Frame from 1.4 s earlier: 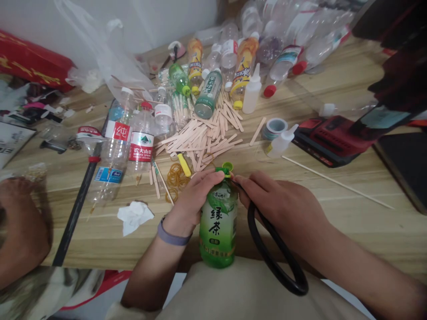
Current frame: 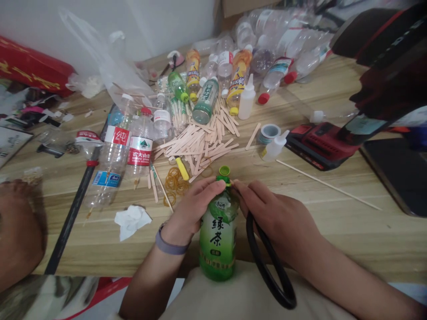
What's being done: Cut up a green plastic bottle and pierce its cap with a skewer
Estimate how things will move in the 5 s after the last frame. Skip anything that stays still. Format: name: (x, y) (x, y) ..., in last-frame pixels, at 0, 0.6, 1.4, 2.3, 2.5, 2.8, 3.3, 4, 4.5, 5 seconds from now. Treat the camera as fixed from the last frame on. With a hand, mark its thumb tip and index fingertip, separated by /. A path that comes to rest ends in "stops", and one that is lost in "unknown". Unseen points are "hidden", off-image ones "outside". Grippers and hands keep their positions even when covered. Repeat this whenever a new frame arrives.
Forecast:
green tea plastic bottle: (218, 233) (220, 237) (220, 236) (223, 238) (223, 241) (225, 242) (225, 245) (227, 250) (228, 253) (229, 254)
black-handled scissors: (257, 232) (264, 237) (264, 237) (263, 238) (265, 238) (274, 238) (273, 240) (276, 245) (289, 244) (290, 248)
green plastic seal ring: (226, 185) (230, 189) (231, 190) (233, 190) (235, 191) (236, 193) (235, 194) (236, 197) (238, 201) (240, 201)
left hand: (235, 185)/(232, 191) (233, 185)/(233, 189) (232, 185)/(232, 191) (238, 188)/(240, 192) (237, 188)/(245, 194) (237, 189)/(246, 195) (237, 194)/(239, 201) (243, 195)/(250, 196) (242, 200)/(247, 208) (238, 201)/(251, 206)
right hand: (258, 192)/(240, 182) (261, 197)/(241, 192) (263, 198)/(241, 192) (264, 200)/(241, 184) (264, 199)/(241, 186) (259, 202)/(241, 186) (267, 203)/(244, 190) (282, 206)/(245, 188) (280, 203)/(247, 190) unknown

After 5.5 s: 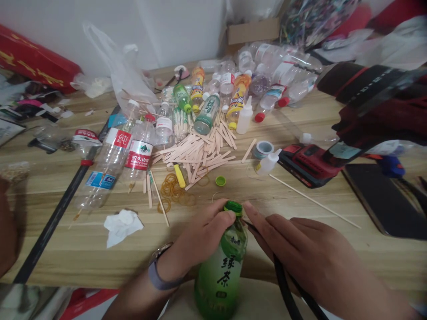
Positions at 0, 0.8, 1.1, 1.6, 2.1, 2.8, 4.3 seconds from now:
green tea plastic bottle: (222, 266) (225, 267) (225, 268) (225, 271) (223, 264) (220, 259) (207, 245)
black-handled scissors: (281, 264) (281, 265) (281, 262) (285, 256) (291, 252) (287, 253) (268, 255)
green plastic seal ring: (236, 214) (242, 216) (240, 216) (240, 219) (243, 211) (242, 206) (231, 205)
left hand: (234, 211)/(242, 222) (240, 214)/(249, 220) (241, 219)/(248, 220) (240, 216)/(247, 227) (240, 208)/(242, 214) (244, 203)/(238, 208) (237, 204)/(228, 206)
right hand: (280, 228)/(247, 208) (288, 229)/(248, 210) (282, 225)/(248, 213) (265, 230)/(245, 207) (261, 223)/(244, 201) (269, 227)/(246, 198) (248, 217)/(241, 185)

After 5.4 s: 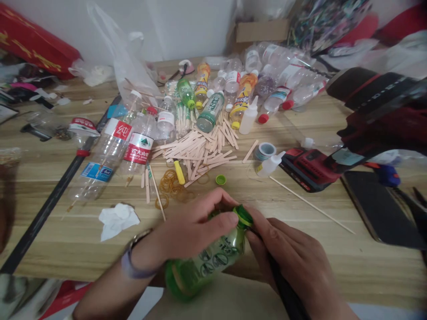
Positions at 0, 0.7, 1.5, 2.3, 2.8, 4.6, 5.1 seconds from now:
green tea plastic bottle: (206, 256) (202, 255) (204, 275) (192, 255) (197, 258) (203, 264) (205, 261)
black-handled scissors: (276, 270) (265, 261) (281, 274) (257, 233) (260, 208) stops
green plastic seal ring: (243, 220) (238, 214) (247, 237) (224, 217) (231, 228) (247, 256) (249, 251)
left hand: (240, 215)/(239, 216) (238, 206)/(239, 216) (251, 231)/(248, 241) (230, 218)/(226, 216) (238, 235)/(235, 217) (250, 265)/(247, 247) unknown
right hand: (253, 229)/(239, 206) (245, 222)/(238, 191) (255, 229)/(241, 211) (263, 214)/(244, 193) (240, 231)/(226, 208) (254, 269)/(244, 263) (265, 261)/(256, 269)

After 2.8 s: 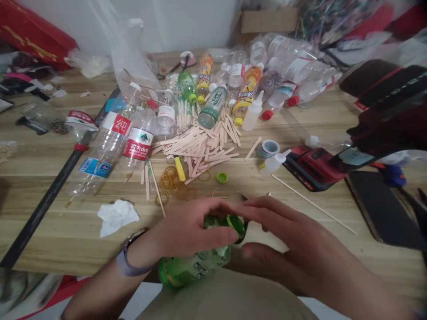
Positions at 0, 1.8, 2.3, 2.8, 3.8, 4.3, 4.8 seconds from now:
green tea plastic bottle: (198, 258) (205, 264) (206, 261) (207, 257) (204, 194) (203, 191) (205, 188)
black-handled scissors: (250, 201) (250, 201) (250, 201) (250, 201) (255, 216) (289, 210) (287, 207)
green plastic seal ring: (233, 228) (250, 257) (251, 251) (268, 236) (254, 183) stops
left hand: (241, 236)/(237, 216) (253, 267)/(249, 247) unknown
right hand: (242, 232)/(229, 208) (256, 270)/(247, 264) (268, 262)/(259, 270) (264, 249)/(250, 238) (280, 221)/(286, 228) (314, 218)/(313, 221) (315, 214)/(315, 217)

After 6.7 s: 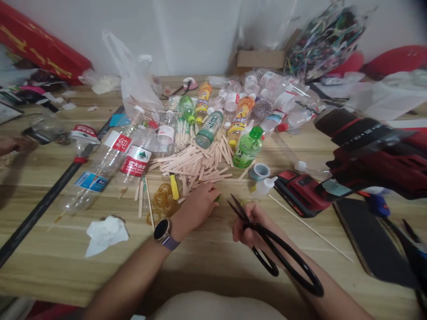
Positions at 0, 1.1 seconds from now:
green bottle cap: (217, 196) (219, 225)
left hand: (216, 204)/(223, 200) (221, 234)/(221, 217)

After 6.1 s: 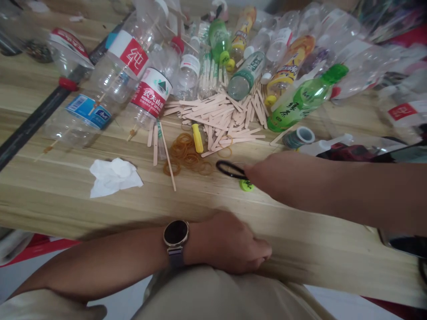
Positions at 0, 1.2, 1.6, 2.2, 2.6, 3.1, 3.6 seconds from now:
black-handled scissors: (237, 172) (232, 187) (234, 191) (238, 197) (305, 174) (299, 214) (284, 201)
green bottle cap: (247, 185) (247, 185) (247, 185) (243, 184) (257, 181) (258, 204) hidden
left hand: (261, 261)/(252, 258) (260, 258)/(250, 256) (230, 168)/(240, 175) (220, 143)/(226, 142) (235, 157)/(232, 172) (241, 192)/(254, 196) (241, 189)/(250, 200)
right hand: (270, 184)/(257, 186) (266, 185)/(253, 189) (269, 187)/(258, 189) (269, 184)/(261, 193) (282, 191)/(278, 188) (288, 216)/(273, 225) (274, 209)/(262, 220)

